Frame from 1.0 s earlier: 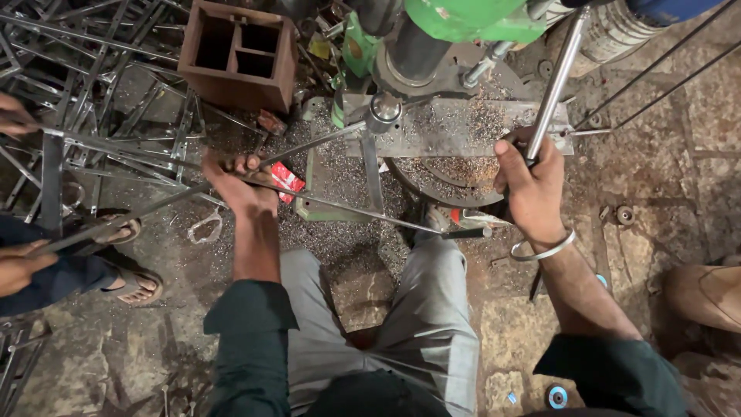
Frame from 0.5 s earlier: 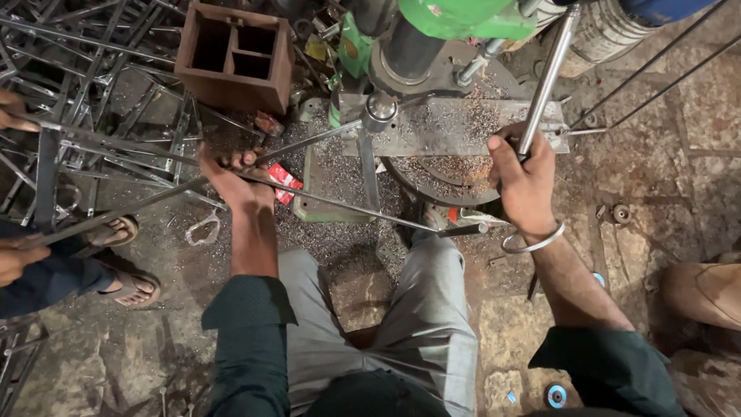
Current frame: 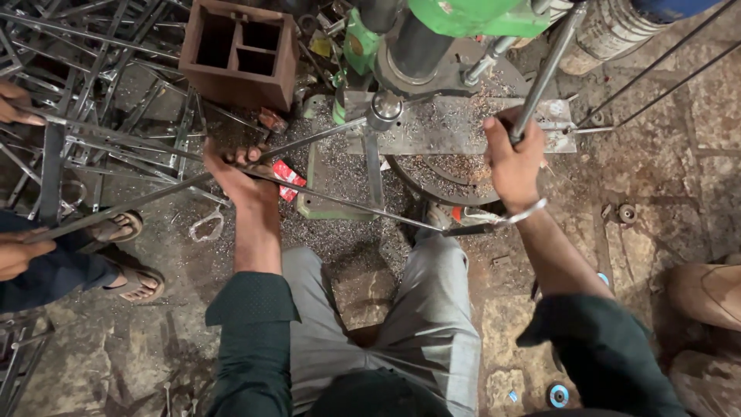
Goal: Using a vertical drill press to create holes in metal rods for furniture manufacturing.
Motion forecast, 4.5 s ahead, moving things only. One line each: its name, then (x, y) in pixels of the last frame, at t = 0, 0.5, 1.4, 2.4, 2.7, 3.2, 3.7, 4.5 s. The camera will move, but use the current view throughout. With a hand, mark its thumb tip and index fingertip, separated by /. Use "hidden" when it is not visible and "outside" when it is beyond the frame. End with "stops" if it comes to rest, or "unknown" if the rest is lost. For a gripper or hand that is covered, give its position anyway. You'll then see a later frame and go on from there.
crossed metal rod frame: (234, 166) (233, 167) (233, 169) (239, 168) (237, 167) (228, 157) (232, 134) (233, 125)
steel drill press feed handle: (544, 76) (531, 60) (522, 53) (584, 109) (589, 117) (573, 112) (560, 111) (543, 96)
left hand: (206, 141)/(224, 157) (204, 138)/(225, 152) (207, 141)/(227, 152) (214, 145)/(231, 141) (213, 146)/(229, 144) (207, 132)/(222, 137) (203, 108)/(224, 122) (208, 103)/(224, 114)
right hand: (488, 119)/(495, 126) (489, 82)/(496, 88) (492, 71)/(499, 68) (537, 186)/(542, 173) (546, 190)/(549, 179) (531, 191)/(540, 168) (514, 182)/(519, 170) (494, 138)/(497, 132)

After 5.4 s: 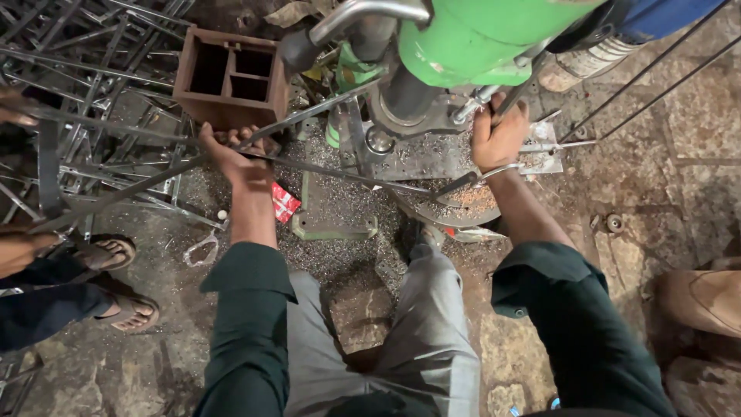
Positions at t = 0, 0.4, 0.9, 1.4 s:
right hand: (484, 109)/(487, 112) (485, 107)/(488, 106) (485, 101)/(487, 105) (488, 140)/(478, 144)

